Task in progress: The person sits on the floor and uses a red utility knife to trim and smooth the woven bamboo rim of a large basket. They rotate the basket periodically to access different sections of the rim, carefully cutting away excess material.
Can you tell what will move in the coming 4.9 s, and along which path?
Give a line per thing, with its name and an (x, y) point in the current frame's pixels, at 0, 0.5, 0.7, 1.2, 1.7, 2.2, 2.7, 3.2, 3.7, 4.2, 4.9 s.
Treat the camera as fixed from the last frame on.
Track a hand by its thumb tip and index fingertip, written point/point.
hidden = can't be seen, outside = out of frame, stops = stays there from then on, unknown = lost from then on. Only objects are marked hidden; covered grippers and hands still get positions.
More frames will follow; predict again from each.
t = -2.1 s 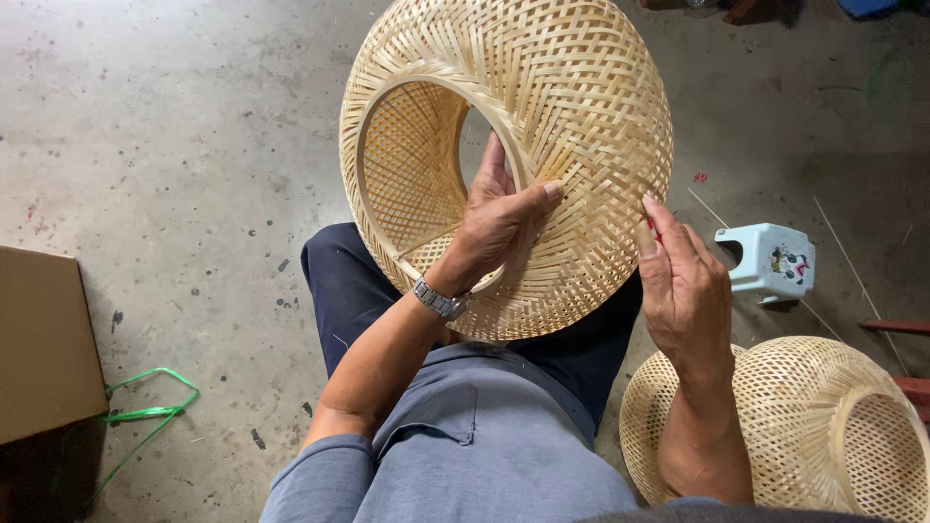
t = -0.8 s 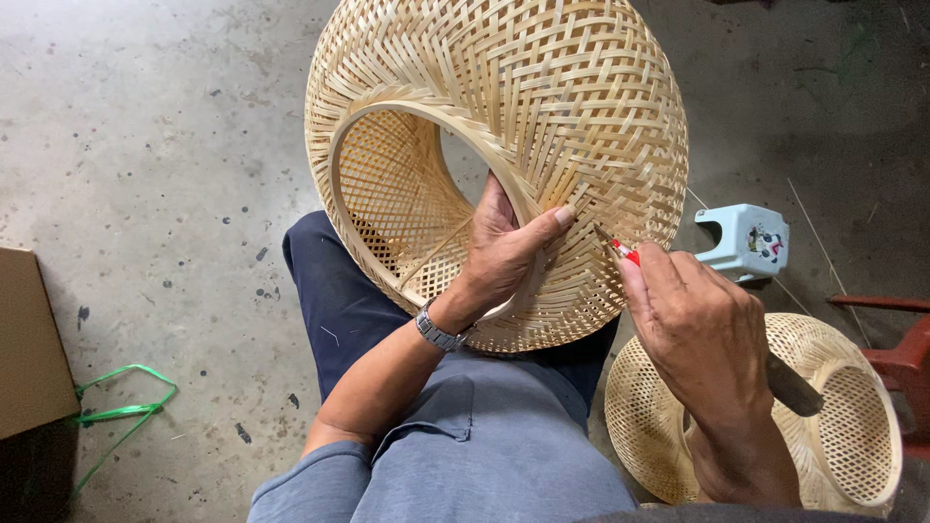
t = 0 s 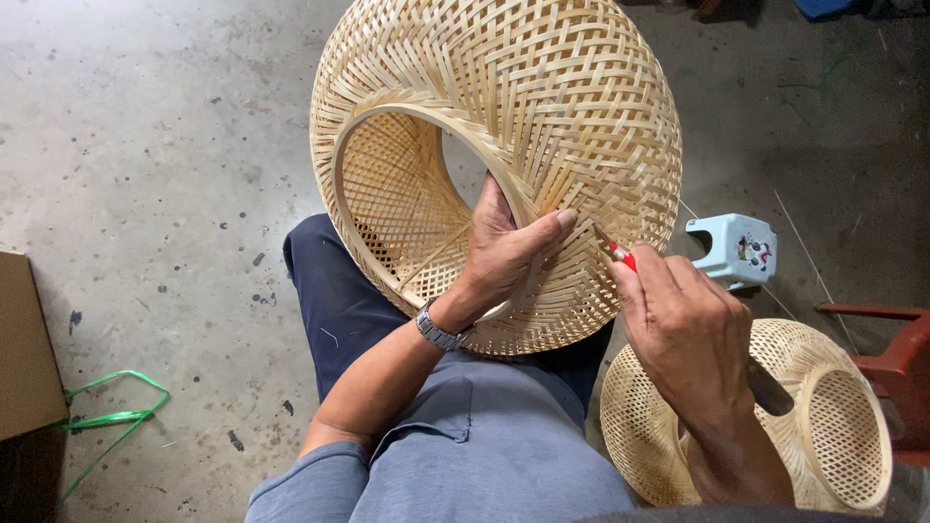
large round woven bamboo basket: (497, 169) (505, 171) (501, 170) (501, 169) (500, 165) (495, 166) (496, 165) (498, 164) (503, 167) (507, 148) (502, 164)
red-wrapped knife with long dark handle: (622, 257) (625, 247) (618, 246) (633, 253) (627, 233) (612, 216) (660, 222) (639, 216) (678, 211) (703, 182) (711, 134)
left hand: (562, 214)/(539, 158) (553, 208)/(535, 157) (552, 206)/(535, 156) (547, 205)/(534, 159) (555, 211)/(544, 160) (554, 213)/(544, 166) (547, 210)/(538, 161) (548, 211)/(541, 167) (539, 207)/(532, 161) (514, 182)/(513, 140) (539, 241)/(542, 205)
right hand: (619, 270)/(635, 249) (615, 265)/(631, 232) (609, 269)/(630, 230) (595, 266)/(623, 212) (588, 226)/(599, 185) (586, 218)/(595, 183) (611, 212)/(620, 177) (592, 217)/(608, 179) (630, 204)/(640, 164) (657, 168)/(665, 145) (673, 123)/(680, 119)

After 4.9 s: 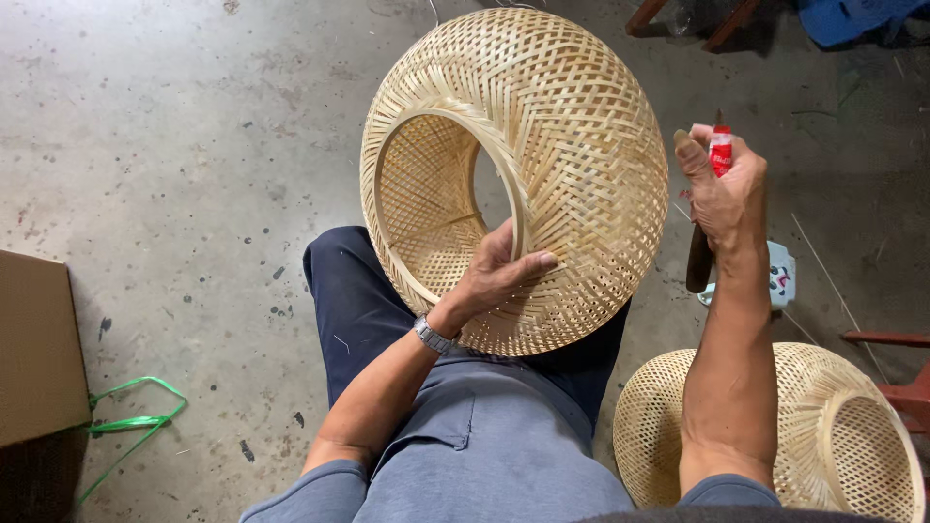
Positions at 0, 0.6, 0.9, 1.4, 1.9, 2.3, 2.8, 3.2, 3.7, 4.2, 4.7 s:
large round woven bamboo basket: (514, 182) (523, 184) (534, 188) (540, 191) (509, 174) (517, 192) (526, 195) (521, 194) (529, 194) (524, 195) (520, 192)
red-wrapped knife with long dark handle: (719, 155) (563, 227) (581, 251) (619, 285) (595, 295) (681, 291) (662, 245) (646, 246) (650, 250) (672, 259) (645, 237)
left hand: (549, 256)/(553, 221) (570, 297)/(585, 283) (540, 289)/(560, 240) (501, 149)/(532, 150) (511, 154)/(537, 155) (520, 178)/(543, 182) (526, 190)/(546, 194) (527, 196)/(549, 200) (532, 200)/(546, 195) (562, 218)/(554, 186) (570, 222)/(564, 195)
right hand: (681, 145)/(689, 140) (547, 237)/(575, 220) (574, 254)/(589, 242) (586, 269)/(616, 237) (562, 304)/(593, 241) (635, 271)/(670, 236) (655, 252)/(664, 239) (645, 258)/(663, 265) (644, 260)/(662, 254) (640, 240)/(651, 222) (623, 232)/(629, 210)

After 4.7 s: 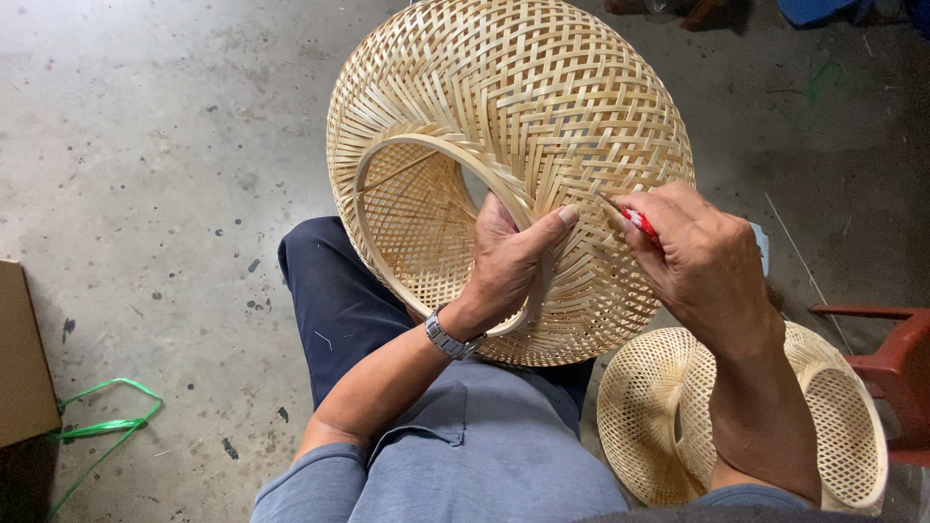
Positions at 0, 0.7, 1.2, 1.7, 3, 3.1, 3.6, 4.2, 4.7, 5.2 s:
large round woven bamboo basket: (510, 180) (500, 161) (498, 164) (502, 164) (502, 172) stops
red-wrapped knife with long dark handle: (641, 225) (648, 243) (646, 242) (648, 238) (686, 225) (671, 225) (649, 226) (633, 227) (675, 231) (660, 220)
left hand: (563, 211)/(556, 182) (585, 213)/(564, 180) (588, 217)/(572, 194) (595, 220)/(576, 194) (570, 212)/(573, 217) (564, 211)/(567, 213) (556, 215)/(566, 202) (566, 221)/(576, 209) (563, 217)/(572, 208) (563, 219)/(576, 200)
right hand: (618, 221)/(623, 197) (636, 244)/(624, 260) (632, 245)/(627, 266) (637, 243)/(632, 265) (682, 236)/(691, 200) (667, 239)/(679, 203) (642, 241)/(659, 209) (658, 237)/(663, 210) (648, 245)/(669, 213) (618, 226)/(628, 201)

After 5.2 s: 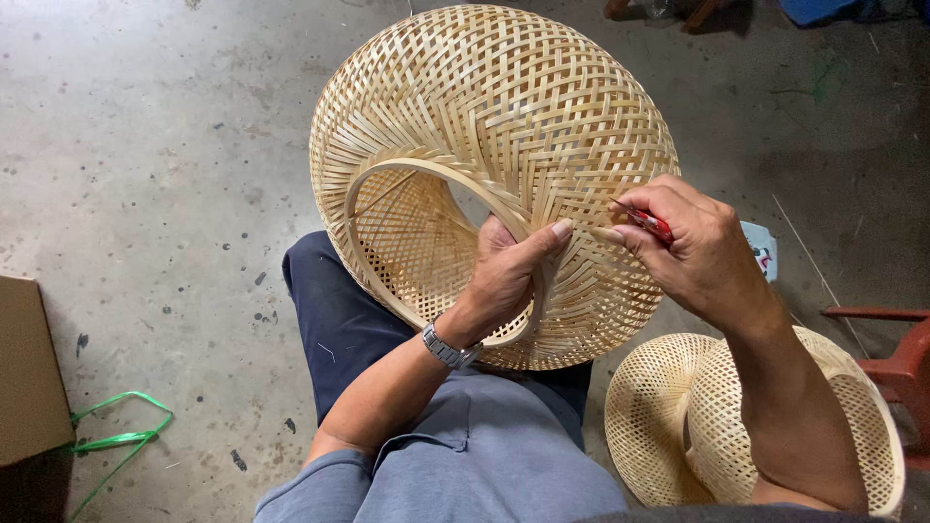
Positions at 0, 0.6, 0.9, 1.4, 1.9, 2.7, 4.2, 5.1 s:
large round woven bamboo basket: (496, 186) (491, 182) (485, 141) (477, 181) (492, 183) (509, 182) (502, 160) (500, 169)
red-wrapped knife with long dark handle: (651, 224) (699, 196) (670, 228) (658, 261) (562, 239) (557, 243) (583, 332) (657, 281)
left hand: (557, 226)/(569, 208) (543, 172)/(543, 201) (530, 178)/(539, 178) (511, 210)/(509, 204) (544, 256)/(541, 239) (503, 240)/(516, 211) (533, 186)/(533, 186) (544, 222)/(534, 226)
right hand: (611, 232)/(619, 206) (637, 200)/(656, 160) (615, 239)/(648, 176) (610, 253)/(630, 226) (540, 235)/(550, 199) (551, 247)/(570, 235) (592, 301)/(578, 303) (620, 255)/(629, 243)

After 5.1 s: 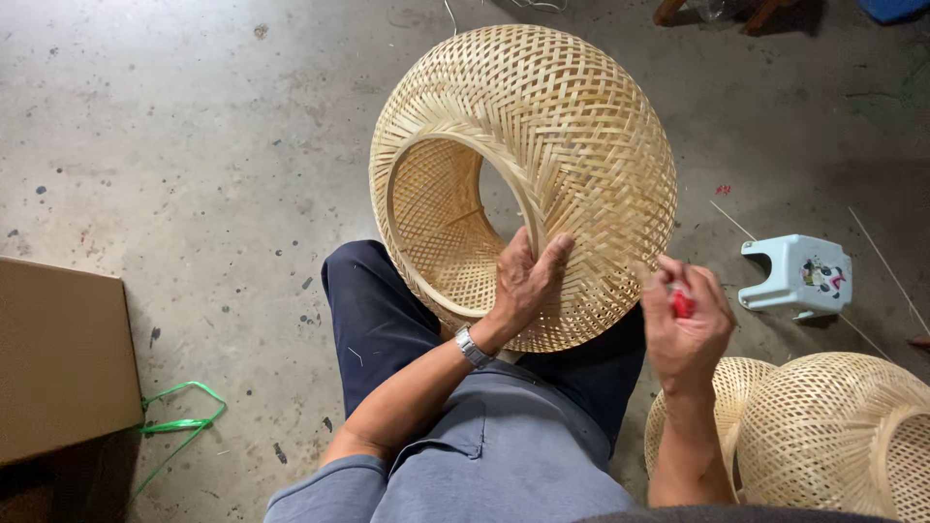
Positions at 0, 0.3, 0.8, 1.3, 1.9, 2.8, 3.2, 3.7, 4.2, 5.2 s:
large round woven bamboo basket: (523, 187) (519, 203) (512, 201) stops
red-wrapped knife with long dark handle: (682, 305) (527, 232) (525, 238) (646, 241) (606, 249) (601, 242) (630, 257) (644, 241) (604, 215) (715, 208)
left hand: (565, 241)/(556, 244) (578, 275)/(558, 251) (484, 214)/(503, 192) (542, 207)/(534, 183) (565, 224)/(535, 192) (565, 221)/(535, 199) (544, 215)/(532, 205) (542, 215)/(535, 201) (548, 220)/(537, 204) (512, 193)/(522, 195)
right hand: (643, 276)/(653, 265) (520, 246)/(549, 231) (524, 257)/(542, 234) (630, 242)/(641, 220) (607, 262)/(631, 263) (612, 255)/(623, 237) (604, 252)/(613, 224) (605, 235)/(618, 203) (574, 215)/(576, 190) (662, 202)/(683, 194)

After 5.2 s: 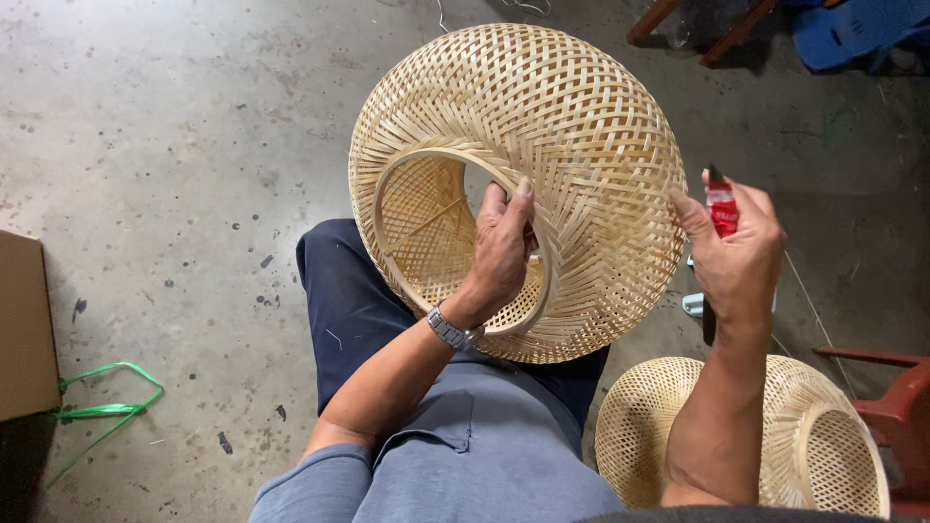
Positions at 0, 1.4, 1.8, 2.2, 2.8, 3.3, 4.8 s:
large round woven bamboo basket: (517, 193) (466, 159) (490, 162) (515, 154) (546, 122) (505, 109) (565, 195)
red-wrapped knife with long dark handle: (722, 212) (550, 320) (529, 357) (521, 357) (503, 325) (525, 333) (725, 111)
left hand: (524, 184)/(532, 187) (467, 109)/(521, 98) (534, 153)/(534, 145) (551, 179)/(555, 170) (517, 162)/(550, 177) (365, 151)/(420, 125) (418, 228)/(445, 216)
right hand: (674, 203)/(690, 197) (578, 283)/(548, 294) (543, 285)/(540, 300) (544, 283)/(524, 291) (553, 249)/(529, 246) (591, 220)/(562, 205) (707, 115)/(719, 129)

